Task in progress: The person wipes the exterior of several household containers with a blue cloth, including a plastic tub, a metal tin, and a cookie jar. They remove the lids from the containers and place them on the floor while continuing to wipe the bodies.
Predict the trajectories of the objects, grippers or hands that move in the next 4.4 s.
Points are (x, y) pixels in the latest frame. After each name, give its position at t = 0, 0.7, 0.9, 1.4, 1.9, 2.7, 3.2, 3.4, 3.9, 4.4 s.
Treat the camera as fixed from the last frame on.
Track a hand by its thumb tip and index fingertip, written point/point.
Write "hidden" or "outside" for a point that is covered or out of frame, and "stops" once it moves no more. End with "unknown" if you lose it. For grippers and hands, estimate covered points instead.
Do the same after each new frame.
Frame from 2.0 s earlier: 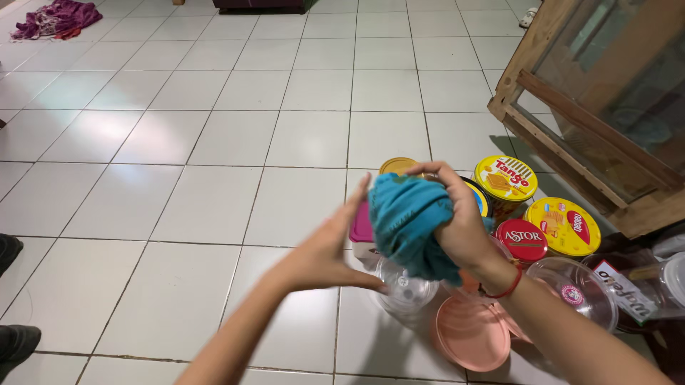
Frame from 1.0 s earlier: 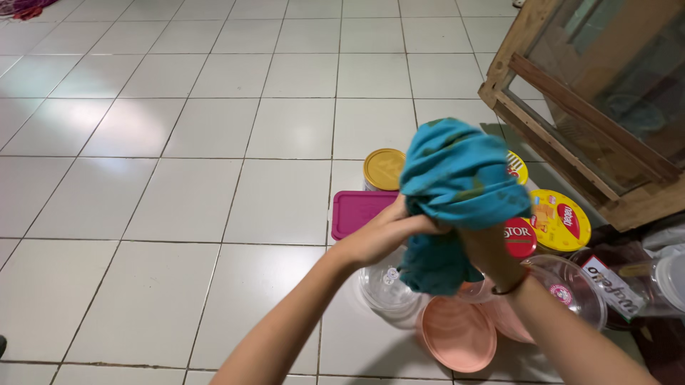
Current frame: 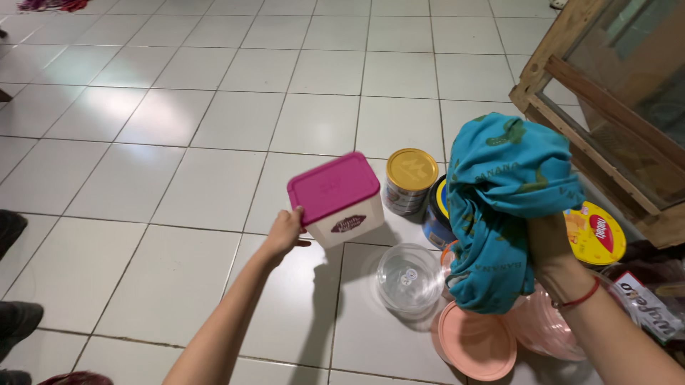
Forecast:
blue patterned cloth: (503, 203) (423, 224) (387, 212) (318, 255) (342, 272) (363, 229) (379, 232) (328, 252) (394, 241) (345, 252)
translucent rectangular plastic tub: (346, 220) (337, 218) (305, 217) (279, 243) (298, 246) (293, 246) (304, 244) (289, 246) (299, 254) (299, 264)
magenta rectangular lid: (333, 186) (327, 161) (290, 164) (285, 204) (308, 202) (332, 256) (344, 257) (316, 206) (297, 210) (289, 221)
left hand: (300, 206)/(306, 222) (290, 230)/(262, 196) (263, 227)/(220, 194) (305, 255)/(229, 218) (322, 269)/(238, 212) (312, 297)/(301, 233) (319, 299)/(323, 248) (307, 295)/(300, 229) (301, 268)/(241, 212) (306, 263)/(249, 230)
right hand: (524, 199)/(521, 179) (422, 193)/(400, 184) (393, 182)/(378, 185) (319, 264)/(326, 242) (346, 279)/(359, 253) (360, 236)/(356, 215) (373, 218)/(375, 208) (346, 274)/(339, 240) (403, 216)/(404, 202) (355, 242)/(348, 209)

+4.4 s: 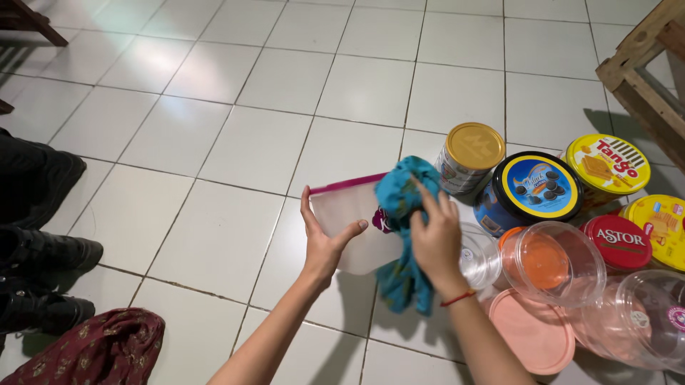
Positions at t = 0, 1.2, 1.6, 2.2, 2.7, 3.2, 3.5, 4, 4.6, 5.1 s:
blue patterned cloth: (405, 219) (436, 208) (422, 204) (411, 231) (400, 222) (377, 244) (413, 215) (385, 231) (394, 222) (382, 246)
translucent rectangular plastic tub: (353, 227) (369, 217) (358, 223) (351, 249) (353, 246) (342, 245) (359, 241) (354, 224) (359, 226) (417, 222)
magenta rectangular lid: (348, 183) (356, 174) (356, 173) (361, 197) (351, 198) (368, 199) (354, 189) (382, 188) (370, 183) (399, 186)
left hand: (363, 226)/(304, 189) (326, 208)/(375, 217) (319, 212)/(352, 212) (320, 213)/(344, 212) (339, 239)/(330, 198) (335, 241)/(340, 212) (337, 230)/(325, 192) (350, 224)/(342, 201) (383, 265)/(327, 181) (372, 261)/(337, 194)
right hand: (415, 211)/(412, 175) (459, 205)/(461, 175) (413, 226)/(425, 199) (408, 244)/(417, 218) (403, 241)/(408, 216) (373, 268)/(371, 239) (417, 223)/(422, 204) (387, 254)/(389, 227) (403, 236)/(399, 214) (400, 249)/(394, 228)

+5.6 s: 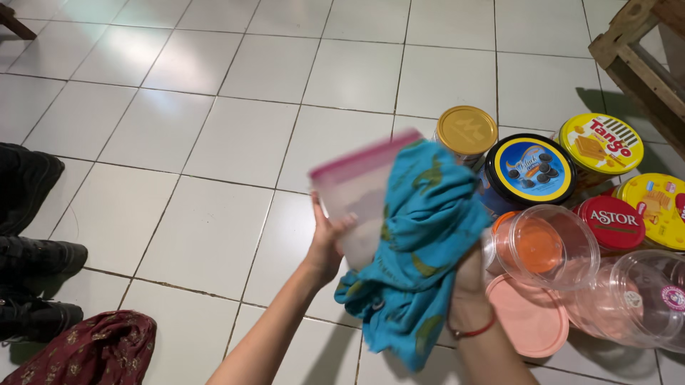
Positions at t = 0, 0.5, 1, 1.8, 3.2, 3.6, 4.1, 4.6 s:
blue patterned cloth: (417, 246) (391, 204) (345, 243) (376, 249) (380, 193) (410, 217) (415, 211) (474, 175)
translucent rectangular plastic tub: (362, 209) (360, 193) (371, 179) (362, 176) (327, 182) (353, 207) (359, 222) (355, 230)
magenta rectangular lid: (364, 158) (342, 177) (325, 161) (324, 139) (359, 147) (388, 184) (372, 181) (342, 187)
left hand: (351, 221)/(318, 184) (329, 204)/(378, 206) (316, 186)/(364, 201) (328, 201)/(336, 193) (349, 242)/(345, 166) (360, 258)/(367, 180) (369, 258)/(337, 162) (356, 232)/(312, 196)
right hand: (470, 206)/(438, 188) (393, 219)/(385, 187) (355, 262)/(336, 235) (401, 235)/(399, 205) (381, 219)/(364, 190) (418, 201)/(401, 173) (425, 200)/(429, 165) (529, 174)/(539, 143)

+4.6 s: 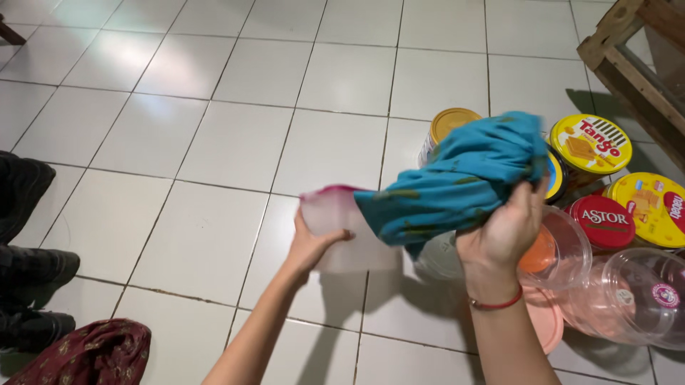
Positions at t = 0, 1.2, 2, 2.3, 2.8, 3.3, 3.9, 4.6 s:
blue patterned cloth: (466, 180) (417, 190) (373, 218) (429, 194) (363, 248) (478, 194) (470, 222) (429, 218)
translucent rectangular plastic tub: (351, 235) (347, 209) (327, 209) (351, 217) (340, 178) (356, 215) (380, 227) (374, 274)
magenta rectangular lid: (337, 192) (345, 158) (331, 169) (350, 169) (299, 151) (349, 156) (385, 154) (354, 211)
left hand: (352, 237)/(308, 202) (350, 229)/(292, 169) (353, 225)/(278, 186) (361, 235)/(297, 180) (301, 194)/(327, 185) (307, 223)/(340, 204) (311, 207)/(321, 184) (299, 206)/(347, 220)
right hand: (519, 178)/(528, 148) (413, 197)/(424, 176) (348, 261)/(370, 193) (406, 201)/(430, 174) (355, 271)/(361, 230) (481, 198)/(478, 182) (468, 228)/(456, 213) (420, 234)/(439, 183)

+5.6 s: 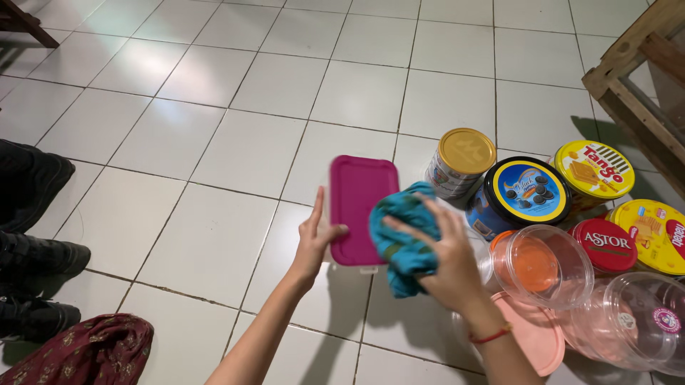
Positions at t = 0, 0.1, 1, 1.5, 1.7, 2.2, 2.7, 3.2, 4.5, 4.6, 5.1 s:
blue patterned cloth: (405, 235) (391, 242) (382, 228) (405, 232) (372, 236) (419, 220) (467, 210) (438, 235) (388, 254) (373, 284) (377, 329)
translucent rectangular plastic tub: (355, 267) (346, 212) (336, 206) (292, 216) (294, 187) (341, 219) (411, 227) (409, 239) (350, 210) (350, 232) (343, 251)
magenta rectangular lid: (362, 209) (378, 206) (366, 206) (323, 188) (339, 179) (366, 244) (363, 267) (358, 280) (308, 169) (323, 175) (354, 196)
left hand: (345, 228)/(326, 186) (359, 245)/(342, 188) (350, 242)/(335, 185) (306, 211)/(272, 167) (327, 208)/(282, 170) (346, 261)/(340, 203) (320, 270)/(356, 215) (316, 259)/(355, 240) (282, 204)/(317, 189) (293, 200)/(320, 190) (326, 205)/(306, 188)
right hand: (403, 260)/(387, 220) (391, 275)/(367, 237) (386, 276)/(359, 226) (409, 265)/(385, 221) (370, 275)/(356, 231) (421, 242)/(415, 199) (464, 215)/(465, 193) (432, 249)/(429, 211) (384, 265)/(392, 238) (376, 292)/(379, 257) (401, 263)/(411, 223)

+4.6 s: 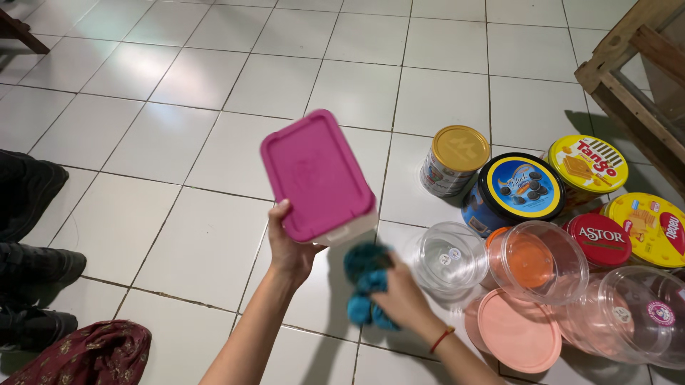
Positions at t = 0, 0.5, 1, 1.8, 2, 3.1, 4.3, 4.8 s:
blue patterned cloth: (369, 283) (374, 329) stops
translucent rectangular plastic tub: (345, 232) (338, 251) (348, 225) (363, 214) (337, 214) (290, 184) (311, 136) (317, 122)
magenta rectangular lid: (317, 176) (348, 196) (367, 176) (408, 177) (453, 161) (379, 184) (375, 154) (383, 138)
left hand: (287, 201)/(314, 191) (320, 205)/(300, 189) (371, 265)/(313, 193) (358, 262)/(318, 199) (339, 260)/(293, 206) (313, 212)/(254, 201) (333, 163)/(283, 156) (337, 152)/(289, 142)
right hand: (372, 291)/(374, 257) (396, 261)/(405, 221) (387, 237)/(387, 214) (436, 207)/(436, 195) (513, 177)/(492, 187) (378, 224)/(380, 233) (392, 183)/(393, 177) (390, 175)/(394, 154)

